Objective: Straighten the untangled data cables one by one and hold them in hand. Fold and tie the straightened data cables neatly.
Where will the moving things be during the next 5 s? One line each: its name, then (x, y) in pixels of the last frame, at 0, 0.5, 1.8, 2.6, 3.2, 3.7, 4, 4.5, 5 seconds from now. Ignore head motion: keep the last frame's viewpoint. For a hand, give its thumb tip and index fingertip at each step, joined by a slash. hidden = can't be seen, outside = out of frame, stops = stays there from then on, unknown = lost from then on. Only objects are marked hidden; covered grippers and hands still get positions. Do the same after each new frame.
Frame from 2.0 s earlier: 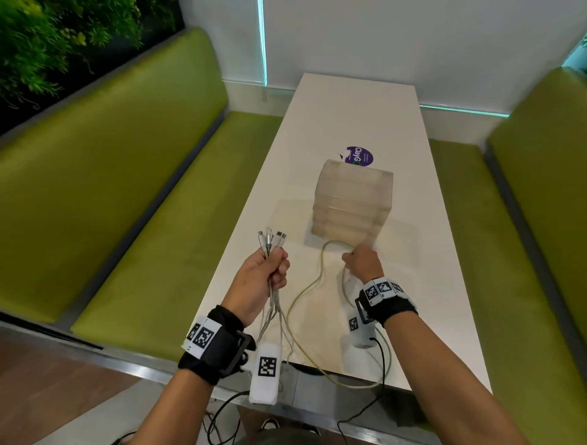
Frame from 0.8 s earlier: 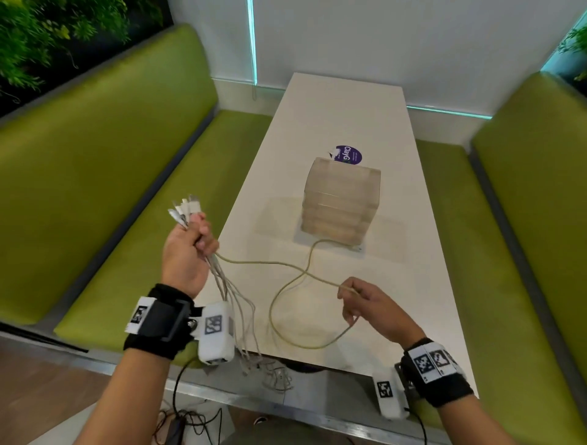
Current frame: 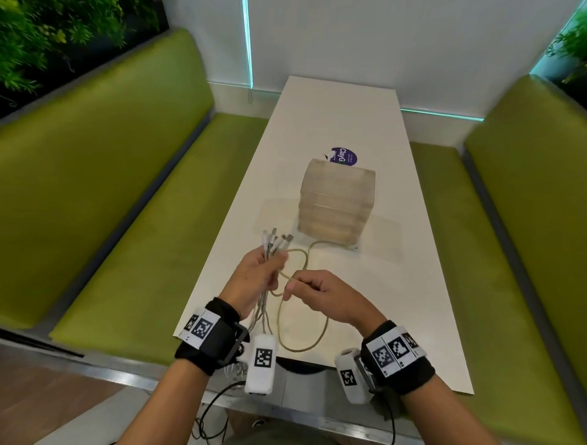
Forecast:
bundle of white data cables: (271, 259) (235, 253) (232, 241) (285, 281) (262, 273) (257, 270) (257, 271) (293, 272) (312, 262)
yellowish data cable: (301, 339) (283, 220) (271, 230) (293, 332) (293, 349) (287, 387) (297, 360) hidden hidden
left hand: (285, 251)/(279, 261) (247, 243)/(250, 250) (237, 225)/(245, 235) (298, 285)/(297, 274) (274, 257)/(275, 270) (267, 253)/(268, 267) (272, 257)/(271, 267) (306, 273)/(309, 254) (319, 270)/(304, 236)
right hand: (287, 284)/(286, 300) (325, 275)/(322, 291) (290, 342)/(284, 345) (313, 274)/(312, 248) (305, 351)/(296, 348) (318, 373)/(319, 372) (315, 339)/(304, 339) (308, 272)/(295, 256) (313, 238)/(301, 253)

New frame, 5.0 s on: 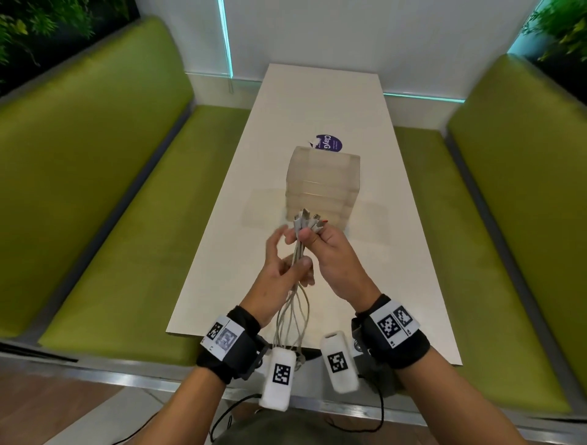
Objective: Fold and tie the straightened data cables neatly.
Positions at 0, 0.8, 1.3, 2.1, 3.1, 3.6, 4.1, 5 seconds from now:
bundle of white data cables: (300, 248) (288, 262) (277, 228) (281, 260) (302, 259) (342, 222) (353, 204) (311, 294)
left hand: (307, 255)/(290, 223) (293, 244)/(300, 268) (265, 217)/(283, 225) (288, 221)/(299, 233) (295, 229)/(309, 233) (314, 267)/(315, 292) (306, 262)/(305, 290) (332, 311)/(320, 313)
right hand: (300, 224)/(288, 239) (305, 250)/(310, 258) (292, 234)/(292, 246) (278, 274)/(281, 295) (294, 266)/(296, 289) (333, 217)/(325, 237) (344, 203)/(336, 219) (329, 281)/(316, 288)

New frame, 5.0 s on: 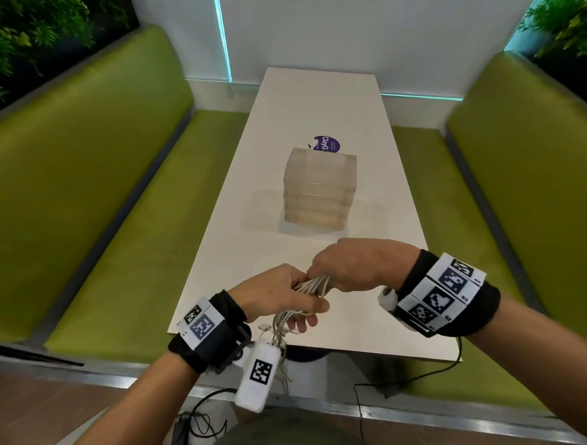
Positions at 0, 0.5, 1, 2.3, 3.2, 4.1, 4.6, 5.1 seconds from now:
bundle of white data cables: (307, 292) (310, 295) (310, 301) (294, 246) (287, 270) (288, 273) (329, 229) (330, 227)
left hand: (327, 308)/(316, 310) (318, 307)/(305, 316) (317, 313)/(304, 323) (272, 236)/(294, 233) (303, 249)/(301, 227) (304, 241)/(300, 244) (313, 274)/(316, 291) (312, 274)/(308, 298)
right hand: (325, 279)/(312, 286) (312, 314)/(311, 319) (308, 323)/(311, 320) (297, 255)/(302, 263) (269, 291)/(272, 291) (273, 288)/(276, 300) (311, 225)/(308, 241) (311, 224)/(308, 240)

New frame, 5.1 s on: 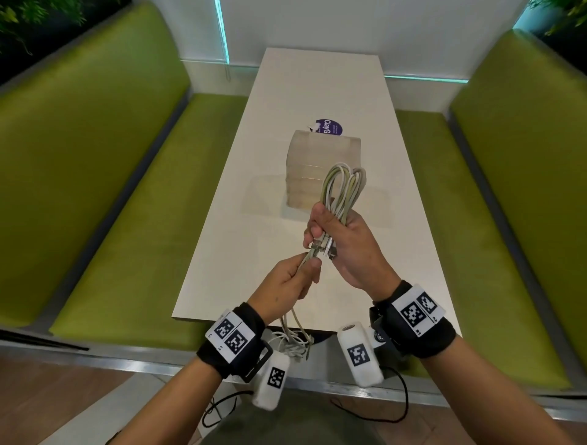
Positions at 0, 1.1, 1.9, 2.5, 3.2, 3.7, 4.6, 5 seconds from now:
bundle of white data cables: (337, 209) (312, 260) (316, 296) (317, 291) (338, 226) (336, 220) (296, 242) (294, 251)
left hand: (317, 257)/(314, 281) (295, 271)/(309, 284) (329, 315)/(321, 312) (324, 302)/(309, 308) (309, 269)/(312, 268) (308, 261)/(292, 224) (316, 230)/(299, 213) (304, 230)/(295, 224)
right hand: (317, 206)/(314, 222) (311, 282)/(325, 280) (326, 323)/(328, 316) (317, 315)/(322, 314) (336, 244)/(352, 252) (328, 239)/(343, 250) (287, 264)/(284, 249) (284, 275)/(281, 271)

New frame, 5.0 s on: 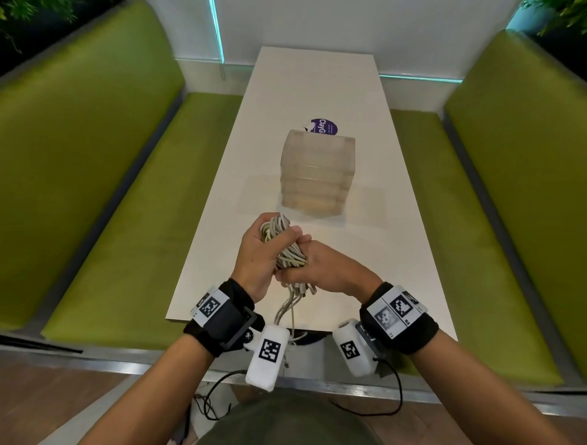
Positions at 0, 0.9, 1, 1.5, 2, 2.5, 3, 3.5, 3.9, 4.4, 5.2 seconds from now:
bundle of white data cables: (288, 251) (310, 230) (318, 219) (331, 207) (309, 253) (304, 278) (308, 278) (308, 269) (332, 221) (293, 233) (282, 239)
left hand: (299, 230)/(289, 224) (306, 274)/(295, 234) (309, 268)/(316, 273) (292, 264)/(296, 288) (296, 273)/(289, 292) (286, 239)/(318, 284) (316, 295)/(310, 294) (314, 283)/(317, 277) (287, 249)/(298, 268) (260, 214)/(271, 207) (295, 224)/(274, 214)
right hand: (278, 276)/(276, 272) (290, 238)/(289, 259) (299, 224)/(297, 241) (310, 214)/(309, 229) (306, 282)/(319, 277) (314, 284)/(315, 276) (315, 301)/(323, 294) (312, 286)/(321, 287) (325, 240)/(335, 247) (274, 256)/(281, 246) (272, 263)/(269, 261)

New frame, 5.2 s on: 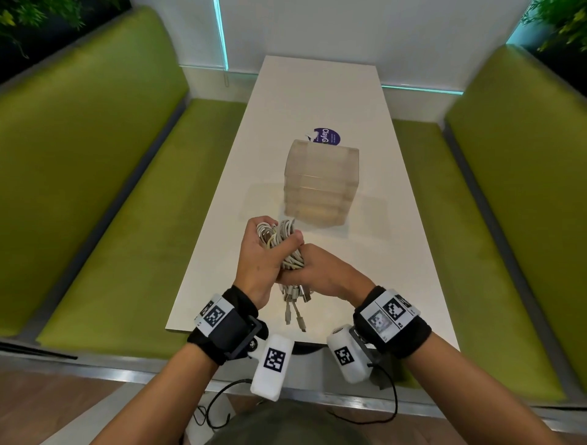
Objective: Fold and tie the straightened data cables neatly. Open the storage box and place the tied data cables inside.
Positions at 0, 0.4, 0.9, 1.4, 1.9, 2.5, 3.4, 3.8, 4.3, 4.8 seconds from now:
bundle of white data cables: (286, 251) (291, 250) (321, 224) (303, 249) (312, 248) (278, 239) (238, 224) (250, 228) (270, 252) (271, 251)
translucent plastic drawer box: (321, 182) (321, 182) (321, 182) (321, 182) (321, 182) (321, 182) (320, 177) (308, 209) (314, 230) (314, 230)
left hand: (300, 236)/(279, 225) (308, 234)/(283, 215) (295, 265)/(301, 270) (288, 261)/(294, 268) (286, 231)/(271, 211) (301, 230)/(284, 217) (248, 209)/(235, 205) (262, 210)/(249, 209) (289, 236)/(277, 232) (289, 237)/(278, 230)
right hand: (276, 276)/(273, 273) (279, 266)/(279, 276) (298, 233)/(304, 243) (295, 279)/(298, 271) (302, 275)/(311, 270) (270, 260)/(261, 254) (290, 186)/(301, 165) (316, 234)/(318, 207) (341, 250)/(341, 232) (309, 298)/(306, 279)

